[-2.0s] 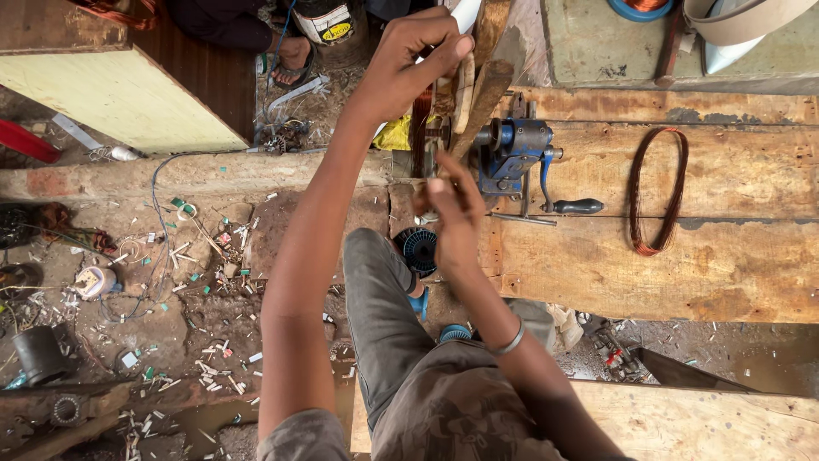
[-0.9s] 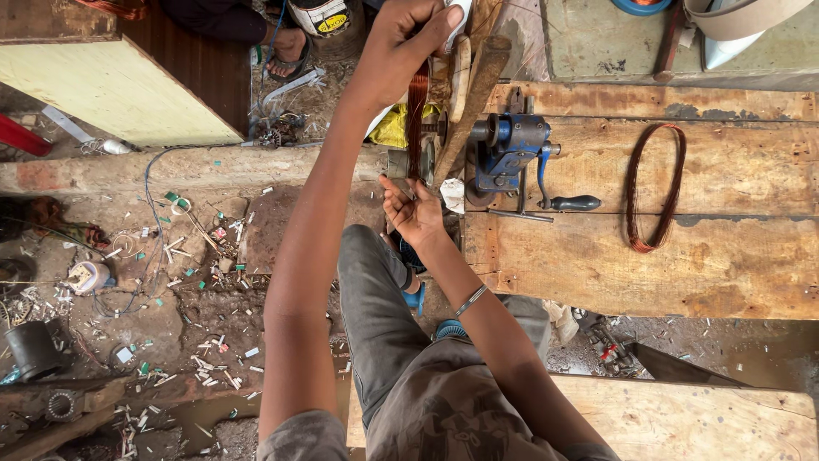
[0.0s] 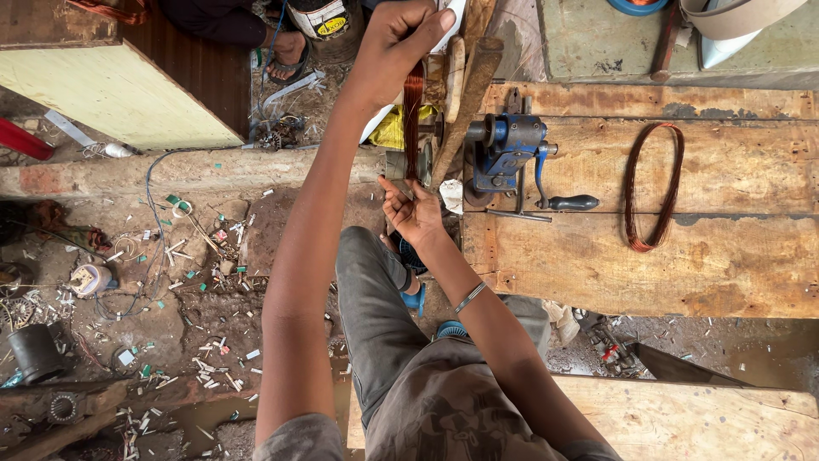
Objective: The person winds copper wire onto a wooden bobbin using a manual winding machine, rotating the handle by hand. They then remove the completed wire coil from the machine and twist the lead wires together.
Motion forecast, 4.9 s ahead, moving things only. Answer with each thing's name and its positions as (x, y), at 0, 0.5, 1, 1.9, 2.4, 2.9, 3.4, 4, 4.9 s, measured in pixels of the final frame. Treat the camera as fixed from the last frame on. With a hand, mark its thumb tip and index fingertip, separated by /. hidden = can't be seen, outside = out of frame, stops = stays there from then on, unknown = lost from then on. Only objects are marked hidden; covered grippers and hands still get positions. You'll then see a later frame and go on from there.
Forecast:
finished copper wire coil: (412, 113) (411, 111) (400, 115) (437, 230) (462, 307) (475, 319) (502, 321) (484, 333) (478, 317)
left hand: (444, 23)/(409, 49) (450, 31)/(403, 47) (448, 31)/(395, 49) (329, 201)/(350, 229) (457, 280)/(459, 296) (473, 307)/(472, 307) (491, 321)/(491, 313) (481, 319)/(486, 309) (464, 300)/(476, 296)
right hand: (417, 182)/(409, 185) (414, 179)/(395, 176) (405, 181)/(396, 181) (428, 226)/(417, 226) (475, 289)/(472, 298) (492, 304)/(488, 303) (523, 311)/(513, 305) (512, 303)/(512, 302) (494, 307)/(496, 293)

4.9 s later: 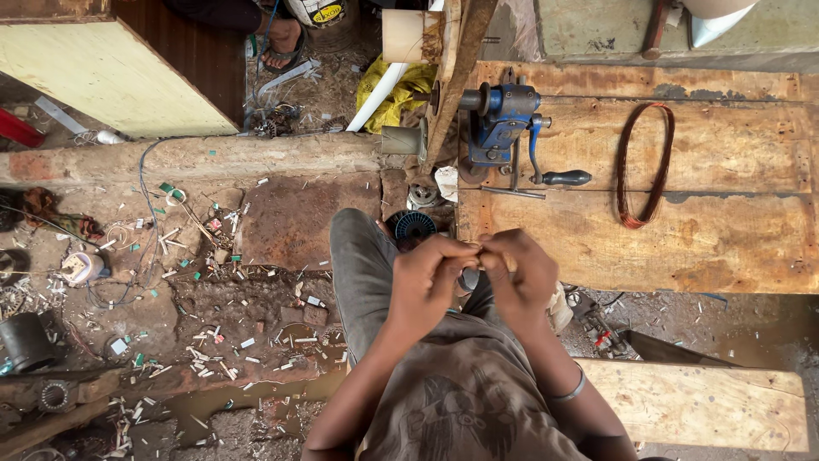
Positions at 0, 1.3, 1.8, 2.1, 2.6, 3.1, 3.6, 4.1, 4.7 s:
finished copper wire coil: (471, 262) (594, 289) (643, 157) stops
blue crank handle with black grip: (564, 178) (564, 178) (564, 178) (564, 178) (554, 169) (555, 168) (550, 168) (555, 170) (573, 182)
wooden winding bobbin arm with two spools: (443, 87) (443, 87) (443, 87) (443, 87) (443, 87) (443, 81) (438, 86) (437, 97) (448, 105)
left hand: (458, 256)/(469, 249) (410, 234)/(402, 189) (344, 237)/(330, 218) (331, 236)/(309, 211) (302, 172)/(270, 154) (432, 149)/(420, 125) (428, 169)/(417, 143) (392, 207)/(401, 208) (411, 241)/(417, 251)
right hand: (487, 257)/(489, 247) (654, 285)/(652, 271) (635, 201)/(641, 195) (564, 173)/(581, 158) (515, 178)/(539, 151) (524, 174)/(540, 152) (523, 174)/(536, 153) (516, 164)/(531, 138) (539, 174)/(539, 142)

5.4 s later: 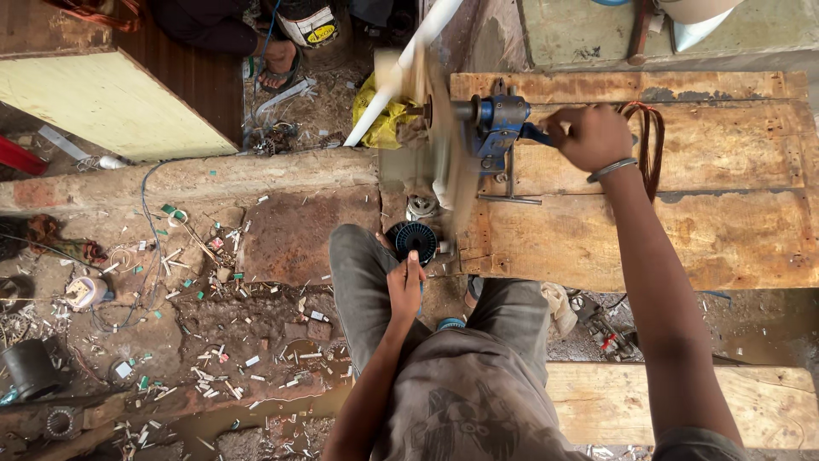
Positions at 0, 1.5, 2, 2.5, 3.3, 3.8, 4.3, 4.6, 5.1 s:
blue crank handle with black grip: (578, 134) (585, 60) (578, 60) (567, 77) (557, 103) (550, 128) (547, 152) (544, 163) (545, 169)
wooden winding bobbin arm with two spools: (439, 122) (443, 109) (446, 105) (439, 136) (437, 126) (444, 105) (436, 123) (448, 111) (437, 109)
loose-wound copper wire loop: hidden hidden hidden hidden (419, 126) (423, 112) (416, 124) (430, 111) (416, 103)
right hand: (548, 122)/(547, 122) (560, 57)/(567, 34) (552, 62)/(549, 47) (546, 76)/(541, 64) (539, 121)/(527, 89) (521, 154)/(533, 117) (514, 167)/(529, 144) (514, 175)/(530, 151) (512, 179)/(528, 158)

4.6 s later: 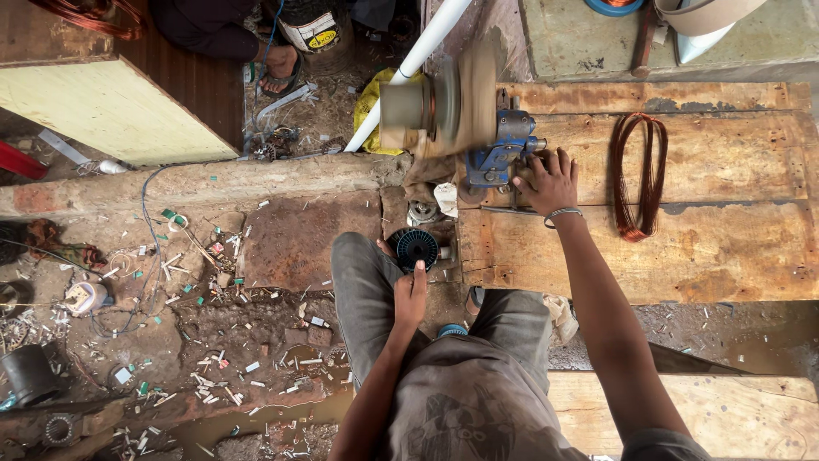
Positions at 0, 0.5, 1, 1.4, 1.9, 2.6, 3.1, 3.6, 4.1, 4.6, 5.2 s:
blue crank handle with black grip: (545, 168) (545, 174) (548, 182) (551, 191) (557, 195) (570, 201) (584, 184) (597, 160) (593, 130) (600, 113) (604, 110)
wooden winding bobbin arm with two spools: (448, 115) (437, 118) (433, 149) (441, 156) (439, 137) (438, 154) (443, 122) (431, 129) (432, 137) (437, 123) (438, 120)
loose-wound copper wire loop: (430, 115) (416, 108) (421, 148) (422, 143) (417, 126) (420, 146) (428, 109) (414, 121) (417, 138) stops
right hand: (515, 180)/(531, 155) (513, 183)/(528, 162) (514, 189)/(534, 177) (519, 196)/(536, 188) (528, 197)/(538, 195) (532, 199)/(544, 171) (550, 188)/(540, 157) (549, 182)/(545, 145) (541, 136)/(555, 129) (545, 102)/(561, 103) (546, 100)/(562, 102)

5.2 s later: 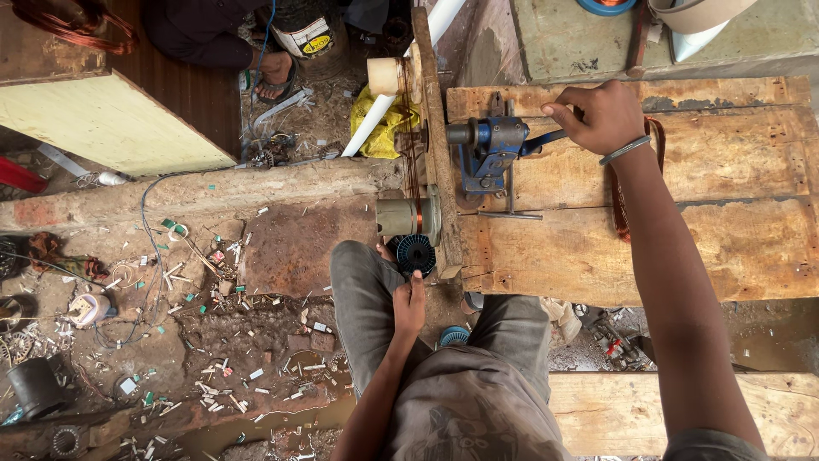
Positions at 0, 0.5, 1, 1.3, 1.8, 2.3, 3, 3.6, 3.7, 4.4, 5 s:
blue crank handle with black grip: (601, 115) (603, 109) (603, 87) (598, 74) (563, 87) (554, 154) (553, 182) stops
wooden winding bobbin arm with two spools: (431, 145) (438, 152) (454, 142) (465, 91) (454, 91) (443, 147) (446, 129) stops
loose-wound copper wire loop: (412, 145) (412, 146) (413, 149) (422, 117) (422, 107) (421, 157) (432, 123) stops
blue-handled wire cutters: hidden hidden hidden hidden hidden hidden hidden hidden hidden (530, 104) (476, 293)
left hand: (418, 273)/(414, 300) (415, 276)/(425, 290) (411, 274)/(422, 293) (414, 271)/(424, 289) (417, 266)/(428, 285) (418, 262)/(424, 287) (421, 235)/(423, 258) (426, 231)/(412, 207) (429, 227)/(413, 201) (415, 230)/(412, 209) (467, 316)/(467, 294)
right hand: (543, 107)/(559, 108) (548, 97)/(566, 102) (557, 68)/(568, 78) (569, 58)/(572, 58) (538, 80)/(544, 68) (530, 159)/(538, 163) (521, 125)/(522, 114) (490, 111)/(524, 102) (490, 114)/(528, 106) (528, 105)/(527, 108) (501, 293)/(494, 279)

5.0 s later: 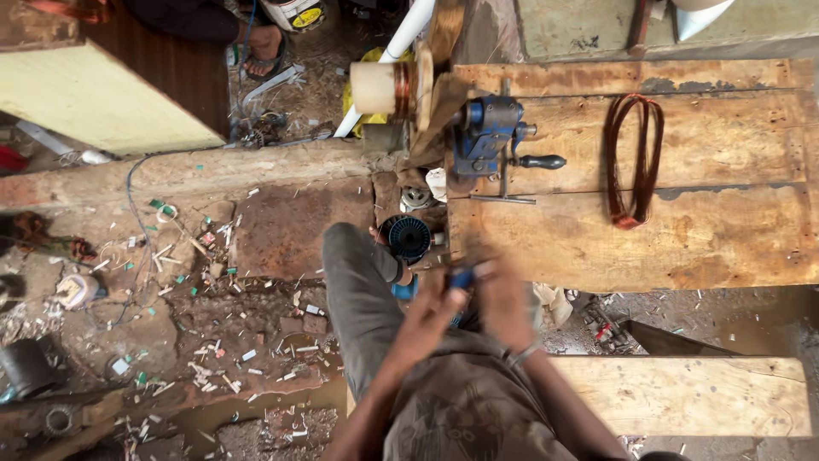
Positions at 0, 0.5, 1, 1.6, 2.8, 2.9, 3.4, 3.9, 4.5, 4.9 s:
blue crank handle with black grip: (541, 161) (541, 161) (541, 161) (548, 162) (563, 185) (567, 183) (583, 161) (610, 99) (586, 50) (551, 101)
wooden winding bobbin arm with two spools: (426, 96) (426, 96) (426, 96) (434, 101) (417, 115) (435, 130) (418, 115) (422, 90) (428, 94) (424, 130)
loose-wound copper wire loop: (403, 96) (403, 96) (403, 96) (416, 92) (402, 119) (421, 125) (400, 103) (412, 90) (410, 89) (412, 136)
blue-handled wire cutters: (462, 274) (298, 360) hidden hidden hidden hidden hidden hidden hidden hidden
left hand: (452, 297)/(453, 275) (278, 350)/(289, 357) outside/(1, 305) (395, 241)/(411, 255) (396, 254)/(407, 274) (399, 254)/(410, 274) (399, 254)/(410, 274) (399, 253)/(408, 280) stops
right hand: (486, 274)/(479, 260) (498, 253)/(498, 248) (540, 221)/(543, 213) (516, 151)/(517, 155) (529, 175)/(530, 142) (530, 174)/(529, 140) (535, 163)/(531, 136) (580, 60)/(574, 76) (565, 23)/(562, 31) (532, 97)/(530, 87)

